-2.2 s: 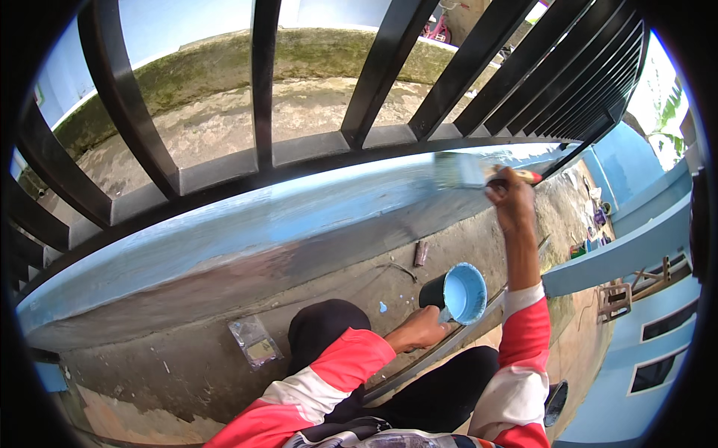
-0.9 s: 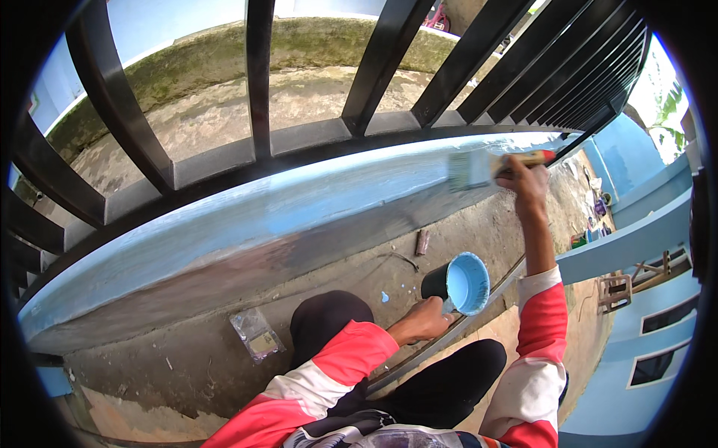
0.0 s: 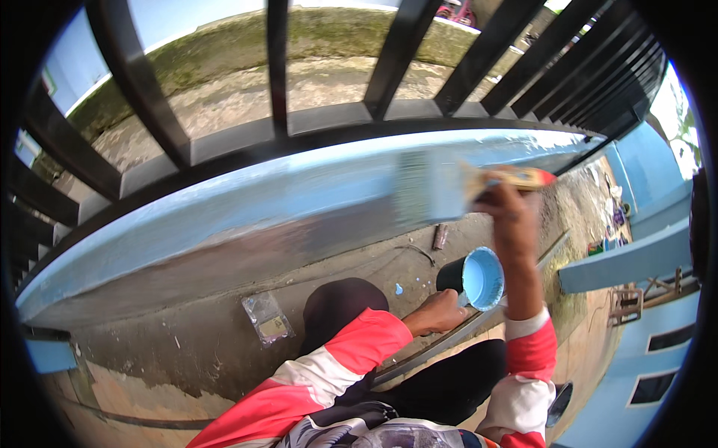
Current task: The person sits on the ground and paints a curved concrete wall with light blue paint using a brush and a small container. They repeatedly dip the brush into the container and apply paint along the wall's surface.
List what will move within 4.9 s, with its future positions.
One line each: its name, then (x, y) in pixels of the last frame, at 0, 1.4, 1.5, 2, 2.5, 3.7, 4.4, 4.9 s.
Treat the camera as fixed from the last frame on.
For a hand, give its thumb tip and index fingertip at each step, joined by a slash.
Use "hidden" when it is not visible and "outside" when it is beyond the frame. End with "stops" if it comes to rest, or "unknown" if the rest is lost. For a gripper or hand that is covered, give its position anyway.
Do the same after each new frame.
wide paintbrush with red-tipped wooden handle: (467, 185) (518, 145) (547, 159) (462, 171) (566, 214) (592, 418) hidden hidden
small handled container of blue paint: (475, 280) (470, 277) (475, 280) (472, 280) (464, 269) (423, 373) outside (119, 389)
left hand: (466, 312)/(449, 307) (456, 309)/(441, 304) (459, 311)/(445, 306) (457, 310)/(443, 310) (450, 305)/(440, 301) outside outside (91, 426)/(93, 415)
right hand: (496, 175)/(489, 172) (529, 137)/(527, 140) (559, 155)/(557, 159) (485, 162)/(476, 159) (582, 223)/(577, 212) (612, 406)/(606, 389) unknown

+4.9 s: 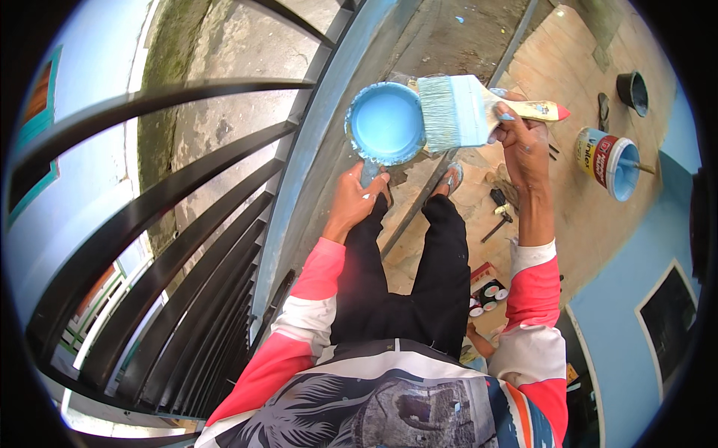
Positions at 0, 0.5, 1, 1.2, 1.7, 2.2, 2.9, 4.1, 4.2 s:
wide paintbrush with red-tipped wooden handle: (487, 111) (414, 101) (421, 74) (422, 72) (434, 70) (448, 62) (311, 114) (316, 104) (316, 101)
small handled container of blue paint: (386, 124) (399, 112) (409, 83) (412, 80) (407, 74) (410, 76) (410, 69) (408, 86) (408, 86)
left hand: (386, 176)/(381, 177) (410, 152)/(406, 147) (414, 117)/(409, 114) (417, 113)/(411, 110) (416, 107)/(409, 109) (418, 107)/(412, 109) (425, 95)/(424, 89) (429, 106)/(427, 101) (429, 105)/(426, 102)
right hand: (501, 105)/(497, 95) (411, 104)/(416, 92) (416, 79)/(425, 80) (419, 74)/(427, 74) (432, 70)/(438, 62) (462, 63)/(459, 60) (307, 112)/(305, 105) (310, 102)/(310, 97) (311, 99)/(311, 94)

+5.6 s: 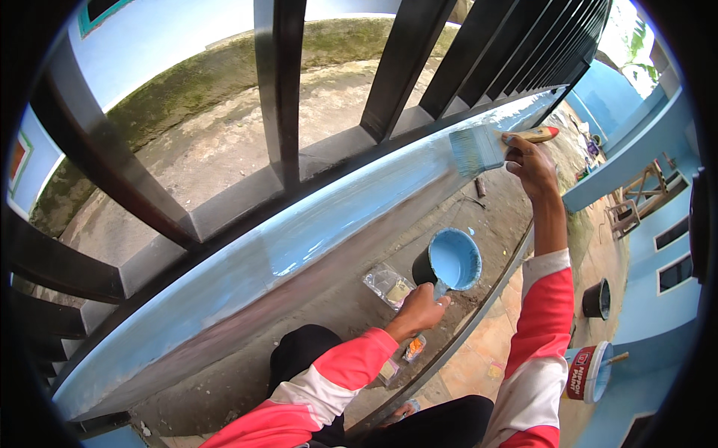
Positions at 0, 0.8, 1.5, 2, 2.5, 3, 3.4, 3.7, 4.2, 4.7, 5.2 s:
wide paintbrush with red-tipped wooden handle: (500, 143) (461, 142) (471, 132) (423, 194) (396, 238) (456, 190) (478, 179) (507, 189) (501, 182) (471, 206) (480, 217)
small handled container of blue paint: (450, 260) (457, 264) (460, 269) (454, 269) (470, 265) (459, 270) (463, 271) (461, 272) (453, 269) stops
left hand: (446, 299)/(432, 301) (452, 303)/(436, 305) (452, 307)/(437, 310) stops
right hand: (505, 136)/(502, 137) (460, 145)/(457, 129) (470, 134)/(468, 121) (434, 191)/(425, 171) (411, 238)/(397, 221) (462, 198)/(460, 183) (475, 190)/(480, 179) (496, 192)/(505, 182) (509, 179)/(511, 173) (482, 204)/(482, 197) (490, 215)/(492, 209)

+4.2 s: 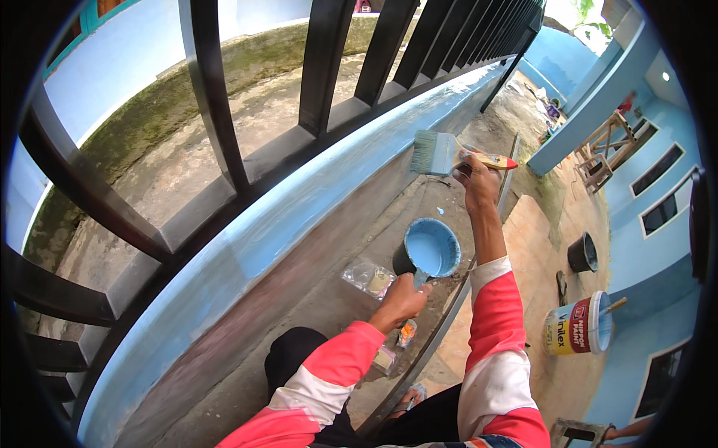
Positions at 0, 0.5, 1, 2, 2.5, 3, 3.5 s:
wide paintbrush with red-tipped wooden handle: (460, 157) (433, 184) (444, 193) (504, 221) (473, 242) (470, 235) (362, 192)
small handled container of blue paint: (429, 249) (427, 250) (430, 249) (430, 246) (430, 247) (429, 240) (411, 250)
left hand: (430, 286)/(419, 295) (431, 287)/(419, 296) (432, 287)/(422, 293) (427, 286)/(422, 290) (430, 287)/(421, 292) (430, 279)/(415, 283) (433, 277)/(419, 277)
right hand: (466, 152)/(469, 147) (443, 180)/(443, 174) (453, 190)/(455, 183) (501, 221)/(509, 208) (479, 249)/(489, 238) (488, 237)/(482, 234) (374, 182)/(370, 174)

